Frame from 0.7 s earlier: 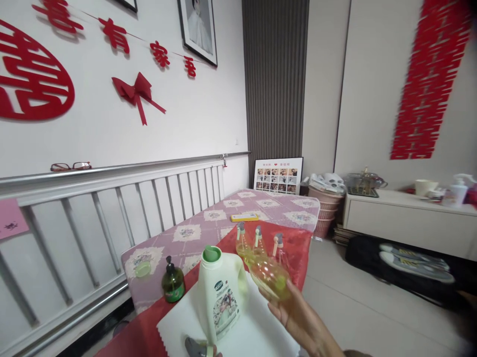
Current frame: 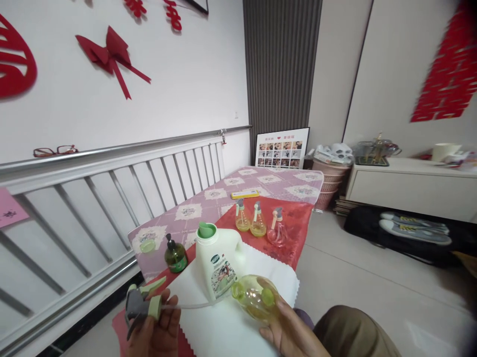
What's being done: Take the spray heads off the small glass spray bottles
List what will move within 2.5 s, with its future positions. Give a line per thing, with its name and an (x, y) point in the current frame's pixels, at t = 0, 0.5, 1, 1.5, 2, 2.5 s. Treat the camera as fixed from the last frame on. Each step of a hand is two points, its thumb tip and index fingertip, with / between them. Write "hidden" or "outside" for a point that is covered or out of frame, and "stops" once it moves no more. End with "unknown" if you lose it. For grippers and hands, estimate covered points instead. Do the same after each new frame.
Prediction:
yellow-green transparent bottle: (257, 297) (256, 301) (245, 309) (229, 312) (226, 313) (223, 314)
gray and green spray head: (142, 304) (139, 307) (145, 304) (176, 302) (171, 303) (156, 306)
left hand: (154, 313)/(152, 295) (155, 311)/(149, 296) (161, 309)/(158, 295) (181, 313)/(183, 296) (179, 312)/(179, 296) (166, 311)/(164, 299)
right hand: (273, 296)/(259, 276) (271, 300)/(257, 279) (265, 309)/(253, 281) (246, 323)/(240, 281) (241, 327)/(239, 282) (234, 334)/(237, 285)

